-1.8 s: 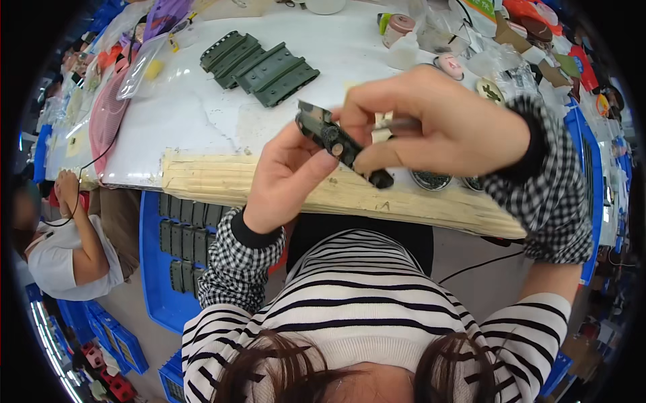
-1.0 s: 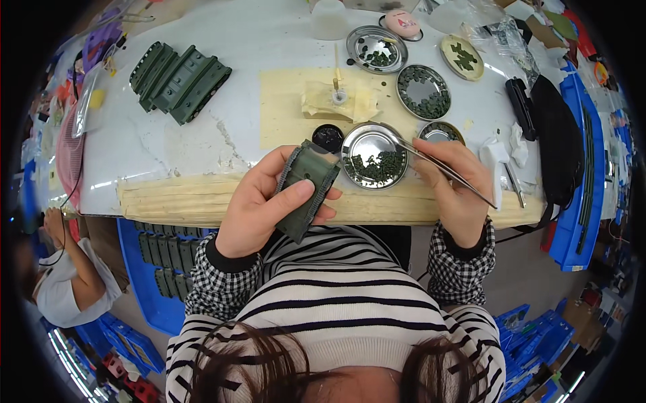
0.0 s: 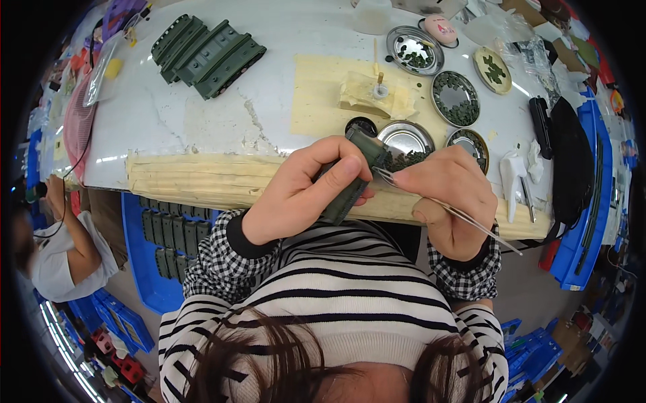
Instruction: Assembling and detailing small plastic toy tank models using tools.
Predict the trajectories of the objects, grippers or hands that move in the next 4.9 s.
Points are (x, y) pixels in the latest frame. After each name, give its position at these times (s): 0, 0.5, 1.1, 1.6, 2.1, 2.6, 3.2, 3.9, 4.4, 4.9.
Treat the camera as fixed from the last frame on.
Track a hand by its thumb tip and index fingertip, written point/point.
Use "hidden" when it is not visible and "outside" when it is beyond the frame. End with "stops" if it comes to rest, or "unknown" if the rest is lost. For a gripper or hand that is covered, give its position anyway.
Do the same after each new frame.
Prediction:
green toy tank hull: (353, 173) (344, 181) (340, 184) (340, 189) (337, 189) (282, 150) (260, 140) (331, 183) stops
metal tweezers: (449, 209) (438, 205) (413, 212) (421, 200) (421, 198) (429, 152) (428, 148) (414, 177) (407, 192) (405, 193)
left hand: (359, 163)/(363, 177) (339, 148)/(346, 180) (328, 146)/(340, 182) (333, 149)/(340, 182) (327, 161)/(343, 167) (280, 166)/(273, 122) (249, 135)/(267, 107) (325, 153)/(341, 176) (325, 157)/(336, 176) (324, 158)/(335, 177)
right hand: (393, 213)/(403, 176) (377, 206)/(390, 174) (360, 211)/(358, 177) (380, 192)/(369, 174) (387, 187)/(377, 172) (398, 140)/(393, 133) (393, 137)/(390, 129) (374, 173)/(359, 163) (368, 183)/(354, 169) (364, 187)/(353, 169)

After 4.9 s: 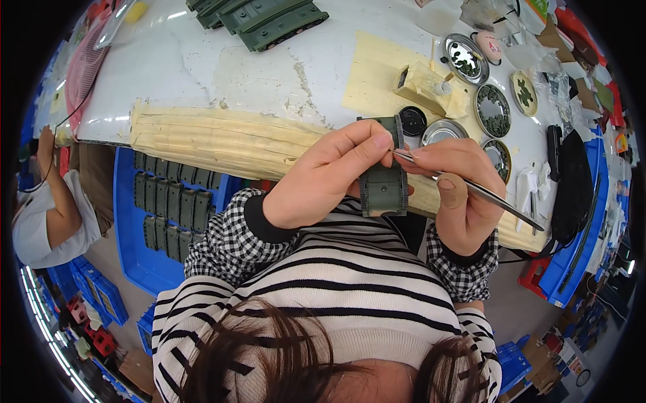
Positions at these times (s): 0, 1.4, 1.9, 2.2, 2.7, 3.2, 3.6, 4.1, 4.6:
green toy tank hull: (383, 168) (348, 121) (352, 123) (353, 121) (354, 120) (355, 120) (354, 122) (362, 124) (364, 126)
metal tweezers: (468, 185) (466, 146) (475, 187) (463, 188) (462, 184) (457, 191) (457, 191) (457, 210) (456, 214)
left hand: (380, 138)/(385, 159) (353, 115)/(352, 76) (354, 114)/(354, 75) (358, 113)/(350, 73) unknown
right hand: (430, 173)/(420, 154) (437, 127)/(433, 122) (444, 170)/(429, 154) (447, 171)/(420, 150) (426, 161)/(420, 144) (414, 164)/(414, 146) (416, 162)/(416, 147) (410, 193)/(423, 158) (415, 182)/(423, 157)

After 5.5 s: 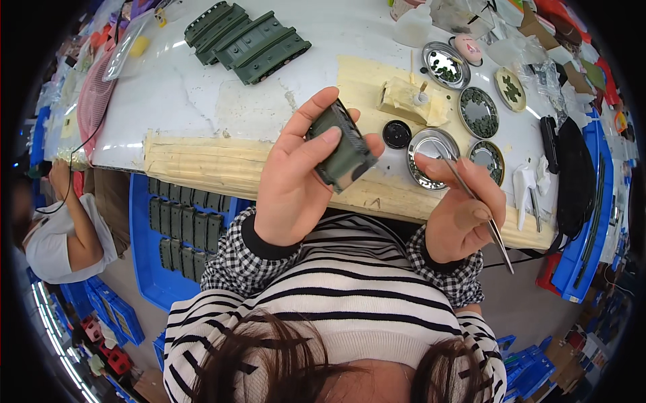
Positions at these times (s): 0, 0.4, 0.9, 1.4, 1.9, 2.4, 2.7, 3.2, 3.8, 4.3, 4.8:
green toy tank hull: (340, 146) (333, 153) (312, 143) (333, 156) (345, 160) (349, 166) (381, 197) (372, 183) (368, 187) (367, 187) (361, 172)
metal tweezers: (477, 205) (415, 209) (469, 193) (474, 172) (471, 169) (475, 171) (455, 170) (427, 238) (404, 242) (402, 242) (477, 190)
left hand: (328, 133)/(333, 92) (314, 143)/(333, 97) (315, 144)/(296, 94) (336, 145)/(332, 107) (340, 140)/(351, 148) (341, 143)/(352, 156) (371, 153)/(390, 180) (357, 143)/(378, 164) (355, 146)/(378, 167) (353, 146)/(376, 166) (362, 166)/(371, 122)
right hand: (457, 196)/(445, 163) (382, 187)/(393, 174) (440, 171)/(445, 158) (449, 155)/(446, 151) (451, 151)/(443, 147) (452, 152)/(445, 150) (450, 159)/(412, 167) (393, 214)/(389, 182) (398, 213)/(383, 182) (395, 215)/(382, 183) (452, 166)/(435, 154)

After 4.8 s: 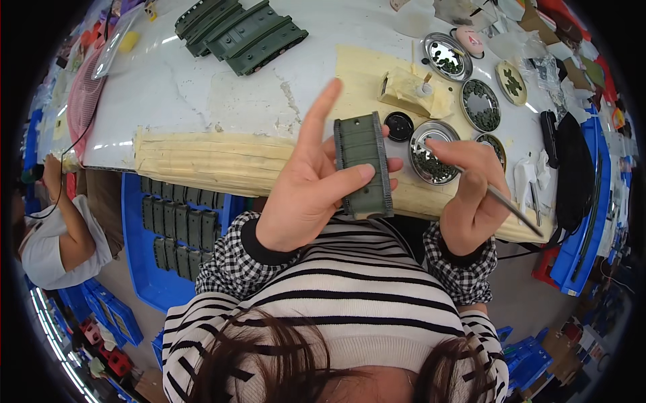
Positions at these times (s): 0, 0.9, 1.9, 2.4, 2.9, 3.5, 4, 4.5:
green toy tank hull: (363, 166) (322, 141) (335, 140) (338, 140) (339, 138) (341, 140) (342, 97) (354, 111)
metal tweezers: (485, 186) (485, 181) (449, 206) (448, 214) (452, 218) (454, 220) (481, 222) (476, 244)
left hand: (365, 160)/(374, 114) (316, 129)/(319, 104) (329, 131)/(334, 105) (329, 132)/(333, 105) (332, 131)/(332, 100) (329, 127)/(337, 98) (278, 73)/(355, 92) (290, 79)/(369, 102)
right hand: (460, 161)/(441, 148) (457, 156)/(437, 147) (419, 191)/(396, 178) (407, 196)/(395, 183) (411, 198)/(398, 185) (434, 218)/(407, 184) (495, 246)/(456, 173) (473, 251)/(449, 196)

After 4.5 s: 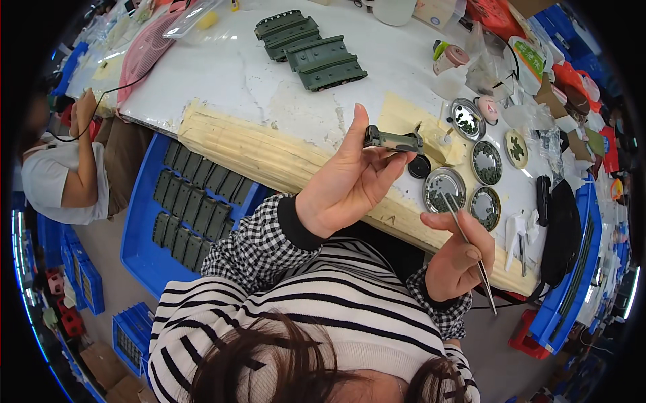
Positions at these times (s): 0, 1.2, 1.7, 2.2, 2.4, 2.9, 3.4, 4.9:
green toy tank hull: (393, 142) (379, 177) (380, 178) (375, 174) (382, 182) (378, 178) (383, 181) (377, 186)
metal tweezers: (471, 252) (501, 165) (502, 162) (534, 184) (485, 240) (414, 243) (440, 217) (492, 221)
left hand: (355, 104)/(404, 139) (379, 189)/(384, 165) (375, 188)/(379, 164) (375, 179)/(361, 118) (384, 187)/(400, 182) (379, 180)/(390, 185) (382, 191)/(383, 133) (379, 191)/(381, 137)
right hand: (468, 255)/(453, 215) (498, 164)/(500, 156) (491, 157)/(495, 156) (514, 166)/(515, 153) (452, 196)/(451, 180) (397, 191)/(404, 176) (423, 172)/(431, 159) (495, 219)/(497, 208)

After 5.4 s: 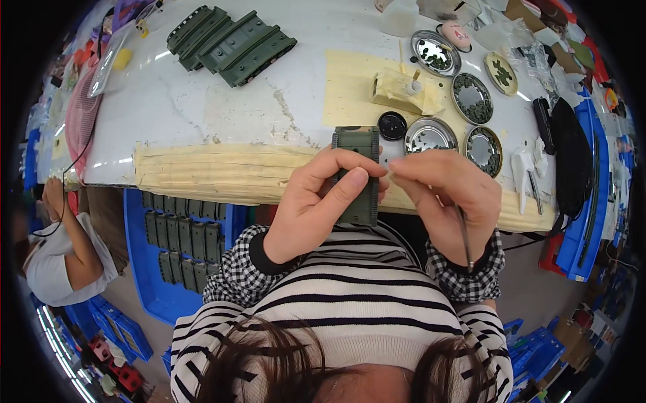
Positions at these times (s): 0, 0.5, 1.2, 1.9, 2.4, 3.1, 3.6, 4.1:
green toy tank hull: (355, 175) (342, 169) (353, 177) (356, 166) (336, 183) (346, 191) (345, 163) (344, 180)
metal tweezers: (463, 230) (401, 244) (413, 203) (456, 174) (481, 113) (476, 158) (473, 119) (474, 170)
thin glue applicator needle: (416, 77) (416, 77) (416, 77) (416, 77) (428, 78) (395, 124) (428, 82) (399, 134)
left hand: (361, 174)/(380, 170) (349, 164)/(362, 165) (355, 188)/(355, 119) (360, 180)/(348, 113) (317, 145)/(363, 126) (330, 152)/(374, 137) (309, 135)/(344, 110) (353, 191)/(368, 135)
right hand: (403, 180)/(399, 160) (372, 181)/(373, 167) (382, 150)/(380, 133) (412, 136)/(412, 112) (446, 78)/(446, 66) (415, 118)/(401, 112) (441, 80)/(445, 73) (419, 124)/(410, 116)

